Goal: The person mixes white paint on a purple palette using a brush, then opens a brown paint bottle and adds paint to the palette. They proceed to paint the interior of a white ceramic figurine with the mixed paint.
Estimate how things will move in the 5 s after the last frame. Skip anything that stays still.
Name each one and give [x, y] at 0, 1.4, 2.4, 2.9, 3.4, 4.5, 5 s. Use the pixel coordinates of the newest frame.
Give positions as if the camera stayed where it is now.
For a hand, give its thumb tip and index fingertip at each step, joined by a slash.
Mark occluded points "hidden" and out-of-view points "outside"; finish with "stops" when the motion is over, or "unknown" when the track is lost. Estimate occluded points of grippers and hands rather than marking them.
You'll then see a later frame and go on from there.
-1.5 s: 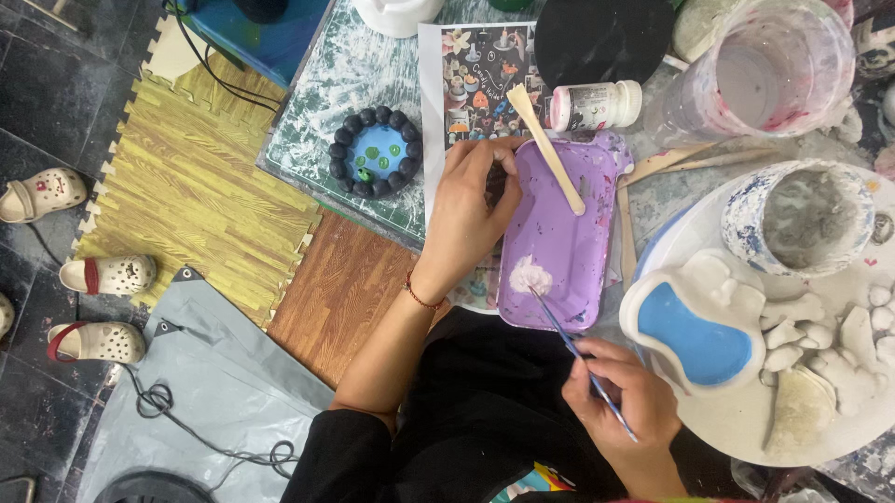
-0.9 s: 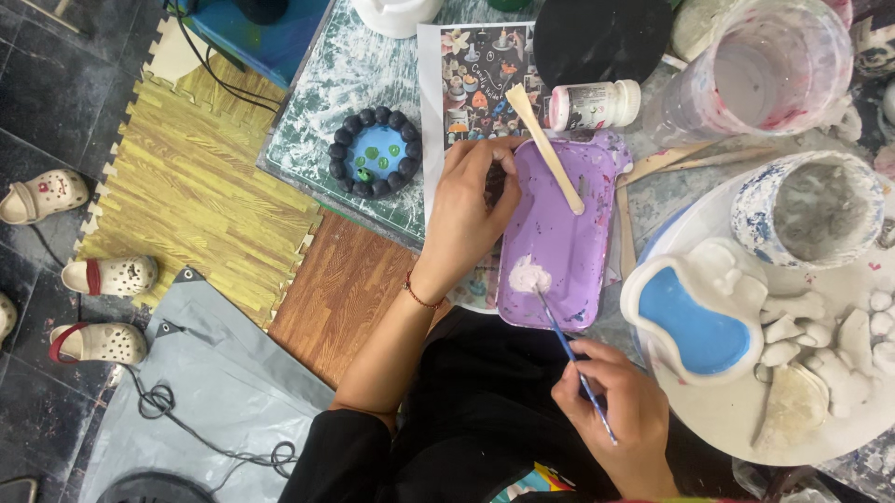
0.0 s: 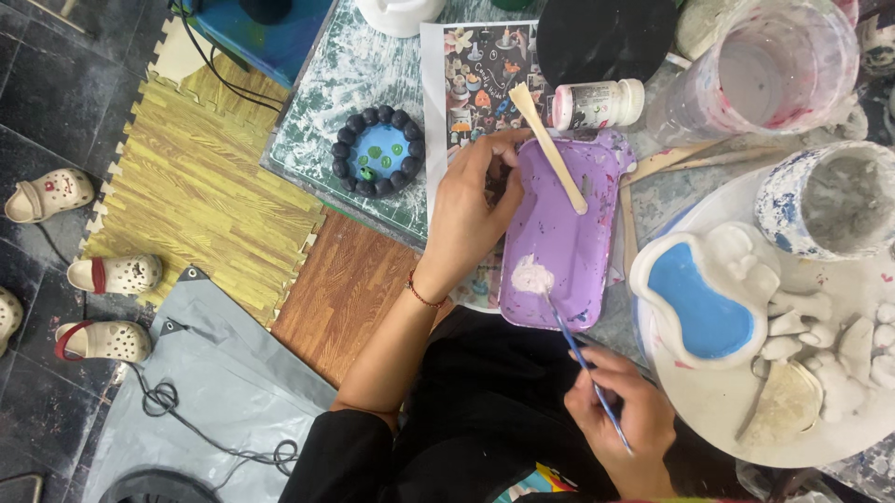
thin blue paintbrush: [586, 369] [576, 372] [582, 377] [582, 372] [579, 379] [565, 372] [573, 370]
right hand: [579, 364]/[604, 368] [570, 371]/[592, 378] [575, 376]/[600, 378] [574, 367]/[598, 372] [570, 373]/[595, 377] [556, 370]/[577, 372] [563, 365]/[588, 368]

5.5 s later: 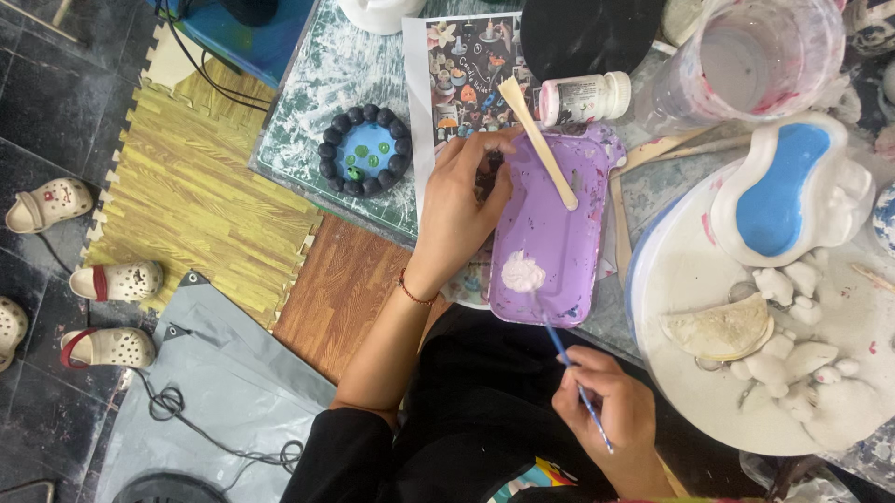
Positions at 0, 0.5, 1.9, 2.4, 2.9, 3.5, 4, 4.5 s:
thin blue paintbrush: [571, 369] [575, 372] [564, 367] [552, 365] [558, 369] [564, 365] [555, 369] [561, 373]

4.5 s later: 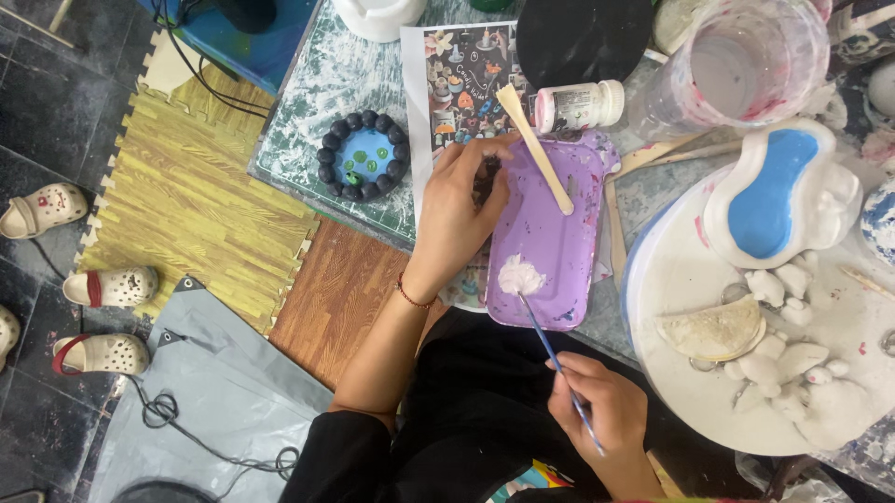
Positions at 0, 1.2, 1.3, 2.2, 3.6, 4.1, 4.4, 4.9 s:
right hand: [552, 369]/[575, 376] [564, 373]/[586, 375] [556, 371]/[577, 374] [542, 362]/[559, 362] [546, 359]/[562, 358] [546, 371]/[568, 370] [545, 372]/[568, 371] [556, 365]/[580, 366]

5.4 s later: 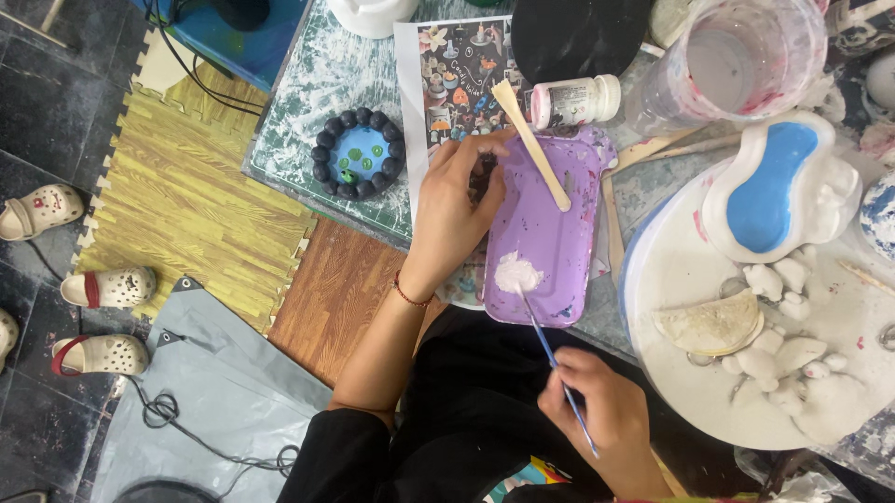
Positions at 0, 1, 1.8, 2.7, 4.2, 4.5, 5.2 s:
right hand: [549, 371]/[570, 368] [552, 371]/[573, 371] [572, 368]/[590, 369] [550, 364]/[574, 362] [552, 364]/[574, 366] [552, 356]/[572, 359] [560, 366]/[583, 367]

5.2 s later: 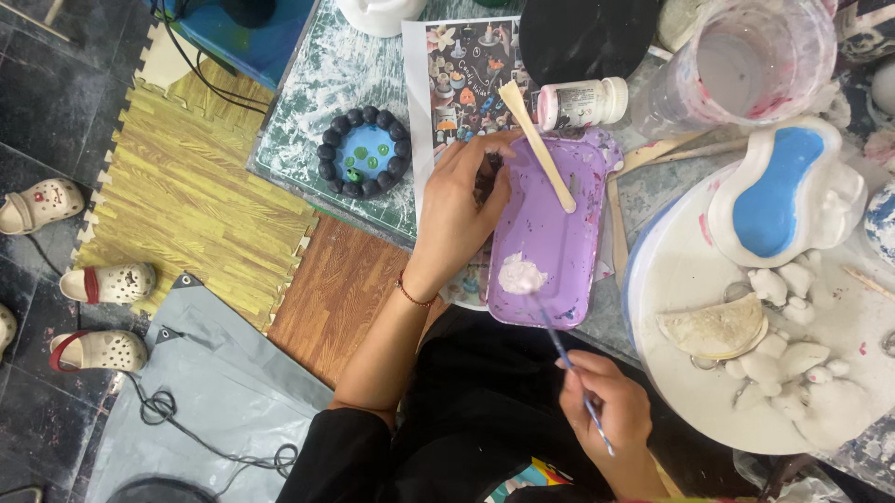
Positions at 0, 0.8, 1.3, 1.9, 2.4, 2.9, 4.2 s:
thin blue paintbrush: [571, 369] [571, 370] [565, 368] [581, 375] [569, 373] [560, 365] [549, 360]
right hand: [564, 368]/[587, 369] [564, 368]/[587, 370] [557, 371]/[579, 371] [577, 373]/[600, 377] [560, 370]/[584, 369] [554, 371]/[569, 362] [542, 366]/[559, 358]

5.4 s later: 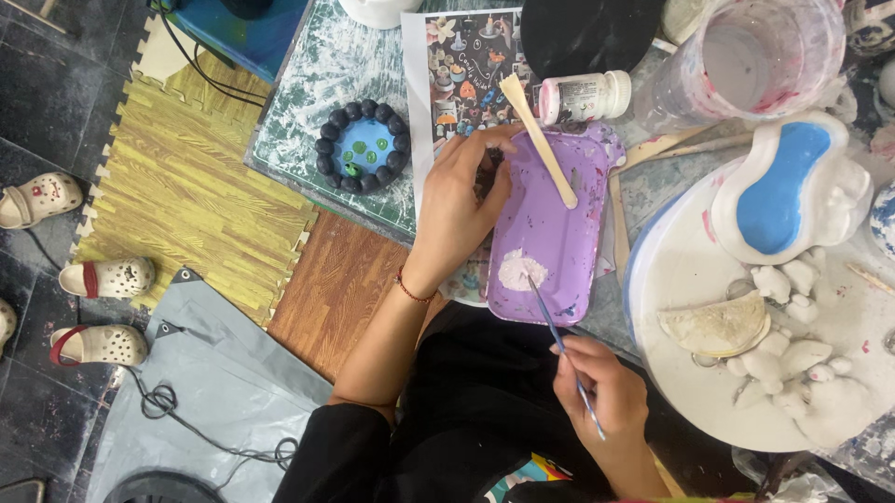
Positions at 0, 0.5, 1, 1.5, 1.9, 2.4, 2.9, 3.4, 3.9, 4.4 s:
thin blue paintbrush: [565, 356] [564, 362] [568, 362] [573, 361] [585, 377] [636, 301] stops
purple palette tray: [547, 229] [547, 228] [548, 227] [548, 232] [553, 232] [549, 217] [551, 217] [564, 216] stops
small white paint bottle: [585, 98] [585, 98] [585, 98] [585, 98] [585, 98] [585, 98] [585, 98] [614, 74] [495, 23] [495, 21]
left hand: [505, 174]/[506, 153] [506, 171]/[506, 151] [508, 169]/[507, 152] [508, 172]/[506, 144] [505, 178]/[495, 132] [489, 166]/[490, 137] [480, 162]/[480, 131] [576, 80]/[623, 38] [509, 59]/outside [508, 62]/outside
right hand: [560, 352]/[577, 351] [560, 361]/[583, 360] [561, 358]/[581, 358] [565, 362]/[581, 357] [567, 369]/[589, 362] [615, 339]/[612, 311] [644, 305]/[645, 280] [653, 288]/[665, 262] [638, 223]/[642, 185] [618, 187]/[621, 146]

